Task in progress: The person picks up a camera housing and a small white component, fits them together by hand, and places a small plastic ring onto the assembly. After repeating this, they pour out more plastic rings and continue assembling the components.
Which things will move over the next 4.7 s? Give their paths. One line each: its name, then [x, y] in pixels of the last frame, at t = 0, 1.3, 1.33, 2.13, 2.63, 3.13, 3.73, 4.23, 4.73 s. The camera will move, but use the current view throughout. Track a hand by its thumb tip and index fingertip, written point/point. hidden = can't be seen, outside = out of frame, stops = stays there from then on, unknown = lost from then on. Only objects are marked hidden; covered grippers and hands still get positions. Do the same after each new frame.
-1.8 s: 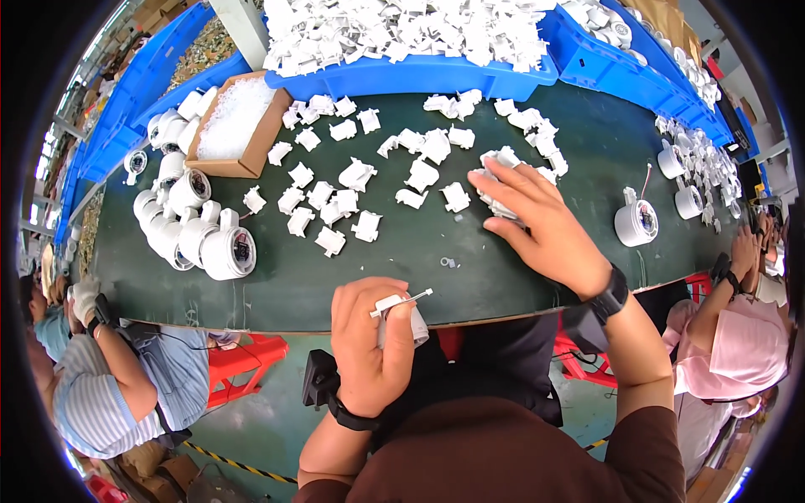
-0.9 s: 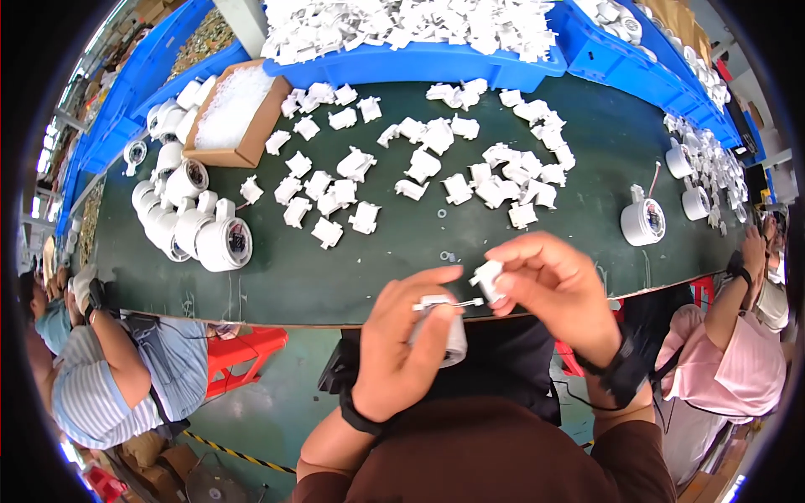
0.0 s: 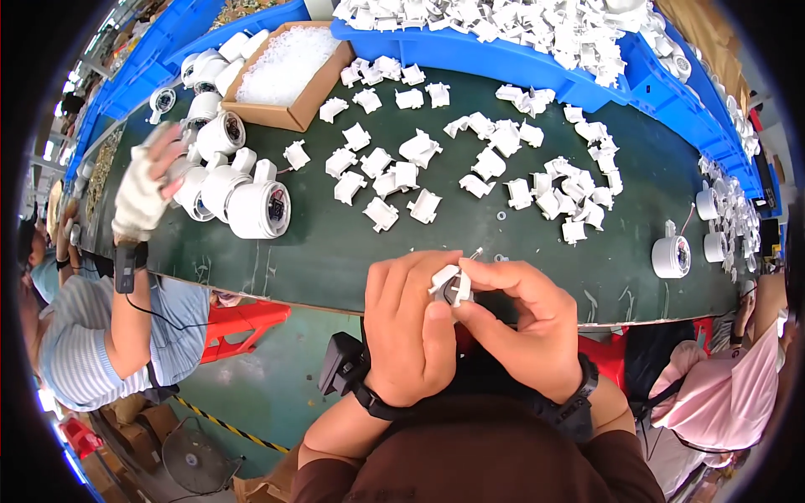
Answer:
white camera housing: [444, 287] [459, 309] [459, 309] [447, 319] [243, 194] [234, 177] stops
white camera housing: [670, 255] [670, 255] [670, 255] [670, 255] [670, 255] [624, 282] [456, 311] [461, 311] [459, 318]
left hand: [445, 298]/[452, 254] [464, 305]/[470, 278] [463, 305]/[470, 277] [457, 313]/[454, 299] [255, 193]/[246, 179] [405, 299]/[388, 240] [456, 312]/[458, 275] [459, 306]/[466, 288] [461, 304]/[461, 294]
right hand: [463, 311]/[464, 267] [500, 293]/[493, 278] [494, 297]/[485, 282] [478, 297]/[465, 288] [636, 251]/[672, 226] [571, 310]/[628, 246] [484, 329]/[479, 282] [482, 304]/[480, 296] [520, 268]/[521, 251]

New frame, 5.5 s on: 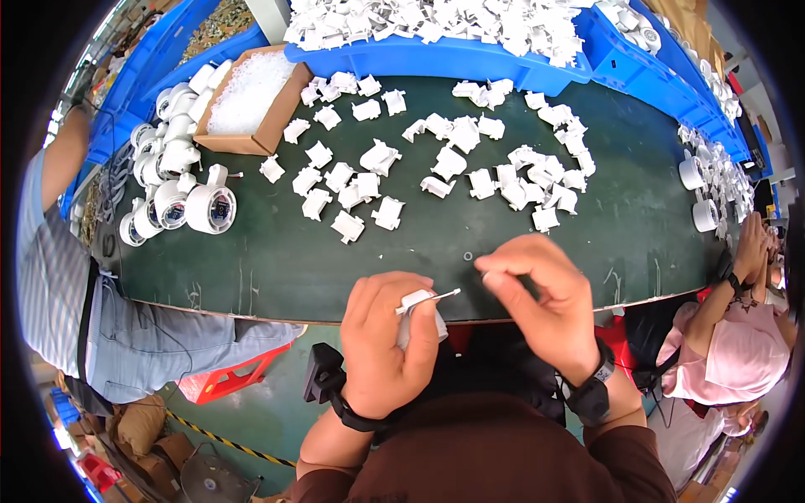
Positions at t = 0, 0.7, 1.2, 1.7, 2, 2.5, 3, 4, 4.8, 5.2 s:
white camera housing: [421, 319] [419, 319] [439, 328] [458, 338] [413, 317] [434, 308] [444, 315] [444, 316] [451, 322] [447, 326]
small white plastic component: [545, 219] [537, 219] [551, 223] [475, 280] [463, 319] [457, 309] [446, 309] [460, 300] [456, 308] [461, 303]
small clear plastic ring: [483, 272] [500, 237] [500, 237] [500, 237] [500, 237] [500, 237] [500, 237] [495, 239] [461, 297] [464, 300]
left hand: [427, 304]/[428, 294] [423, 304]/[421, 298] [443, 313]/[442, 307] [452, 315]/[458, 311] [401, 298]/[409, 288] [434, 313]/[443, 278] [447, 331]/[448, 288] [454, 313]/[454, 287] [456, 315]/[457, 289] [455, 314]/[450, 306]
right hand: [498, 275]/[486, 265] [543, 237]/[543, 210] [549, 233]/[554, 214] [475, 299]/[469, 253] [463, 338]/[454, 274] [458, 333]/[450, 291] [452, 331]/[455, 299] [507, 245]/[502, 232] [475, 309]/[463, 297] [476, 297]/[466, 289]

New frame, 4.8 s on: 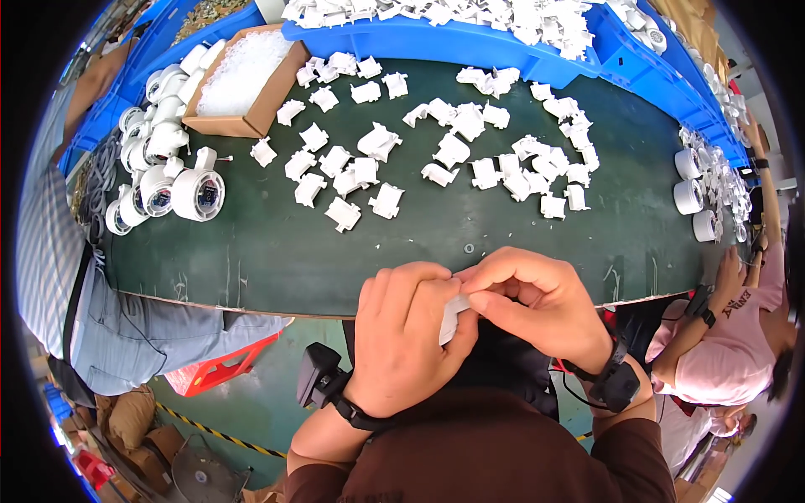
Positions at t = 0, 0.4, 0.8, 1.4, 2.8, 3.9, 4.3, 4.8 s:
white camera housing: [450, 316] [447, 320] [399, 322] [200, 215] stops
small white plastic component: [458, 302] [462, 297] [418, 308] hidden hidden hidden hidden hidden
bunch of small white components: [345, 174] [345, 174] [345, 174] [345, 174] [345, 174] [494, 162] [477, 157] [505, 167]
left hand: [455, 309]/[459, 282] [454, 307]/[451, 300] [403, 314]/[400, 304] [398, 281]/[402, 253] [342, 246]/[286, 204] [312, 187]/[268, 151] [336, 140]/[302, 102] [451, 139]/[437, 85]
right hand: [477, 303]/[465, 290] [478, 291]/[467, 282] [475, 292]/[463, 284] [552, 212]/[551, 187] [434, 242]/[395, 180] [319, 129]/[314, 103] [387, 117]/[363, 96] [476, 140]/[451, 113]

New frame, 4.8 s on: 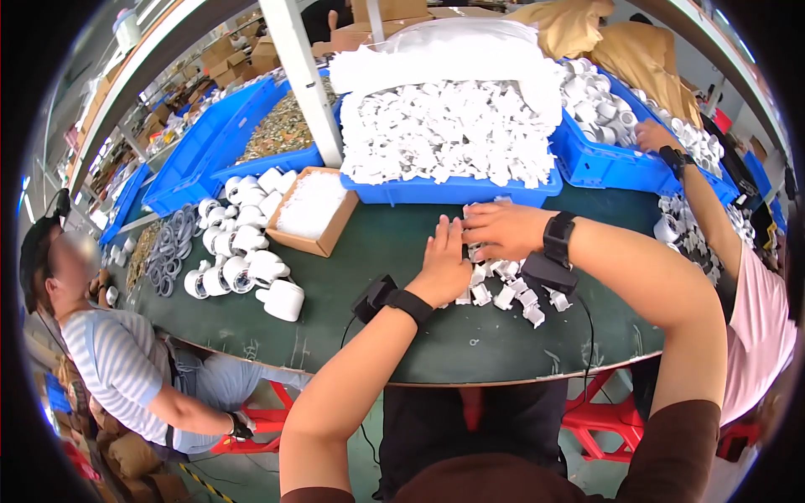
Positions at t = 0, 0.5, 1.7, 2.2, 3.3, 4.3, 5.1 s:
bunch of small white components: [501, 277] [514, 253] [534, 246] stops
blue bin of white components: [448, 136] [448, 136] [445, 136] [448, 133] [469, 138] stops
cardboard box of plastic rings: [312, 210] [312, 210] [312, 210] [312, 210] [312, 210] [333, 216] [338, 216]
left hand: [460, 260]/[449, 218] [456, 324]/[429, 259] [341, 179]/[351, 190] [344, 182]/[355, 187] [383, 189]/[392, 198] [377, 248]/[373, 247] [347, 269]/[308, 241]
right hand: [477, 259]/[459, 240] [510, 344]/[483, 308] [537, 174]/[535, 185] [539, 170]/[536, 178] [575, 176]/[573, 185] [332, 195]/[330, 182] [325, 240]/[326, 221]

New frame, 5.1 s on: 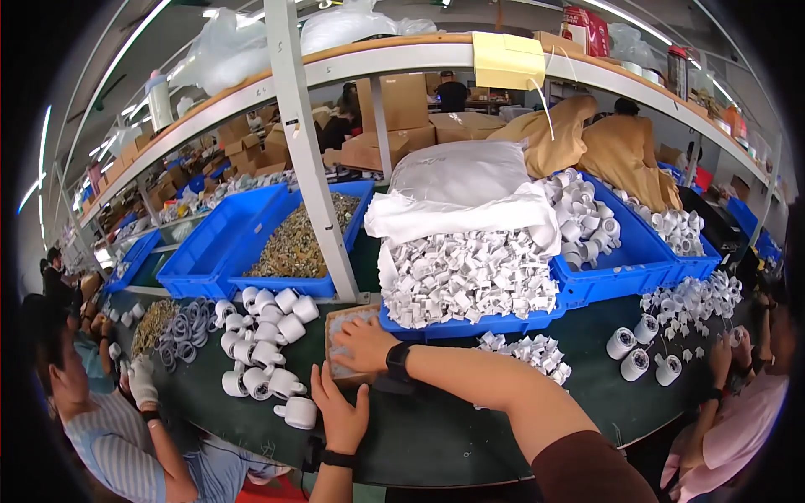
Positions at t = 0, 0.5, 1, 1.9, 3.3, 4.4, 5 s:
handful of clear plastic rings: hidden hidden [351, 328] [492, 439] stops
left hand: [359, 390]/[326, 364] [364, 387]/[332, 364] [371, 379]/[332, 357] [500, 473]/[461, 417] [508, 464]/[469, 412] unknown
right hand: [338, 360]/[340, 343] [336, 353]/[338, 349] [328, 321]/[337, 321] [476, 441]/[478, 436] [532, 402]/[493, 402] [349, 346]/[355, 332] [348, 337]/[355, 332]

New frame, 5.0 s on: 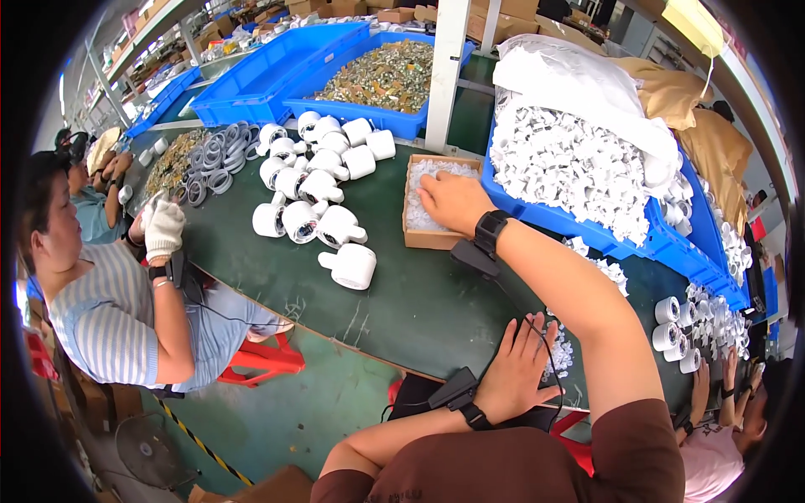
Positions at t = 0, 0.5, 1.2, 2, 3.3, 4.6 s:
handful of clear plastic rings: [438, 191] [440, 169] [594, 327] [568, 355] [552, 350] [570, 346]
white camera housing: [667, 337] [667, 337] [667, 337] [667, 337] [667, 337] [613, 361]
left hand: [561, 388]/[551, 322] [563, 387]/[549, 317] [555, 393]/[548, 315] [545, 388]/[544, 318] [536, 386]/[548, 338] [540, 364]/[545, 340]
right hand: [421, 192]/[429, 189] [423, 158]/[431, 160] [586, 311]/[580, 325] [580, 349]/[573, 339] [552, 385]/[562, 347] [593, 381]/[630, 341]

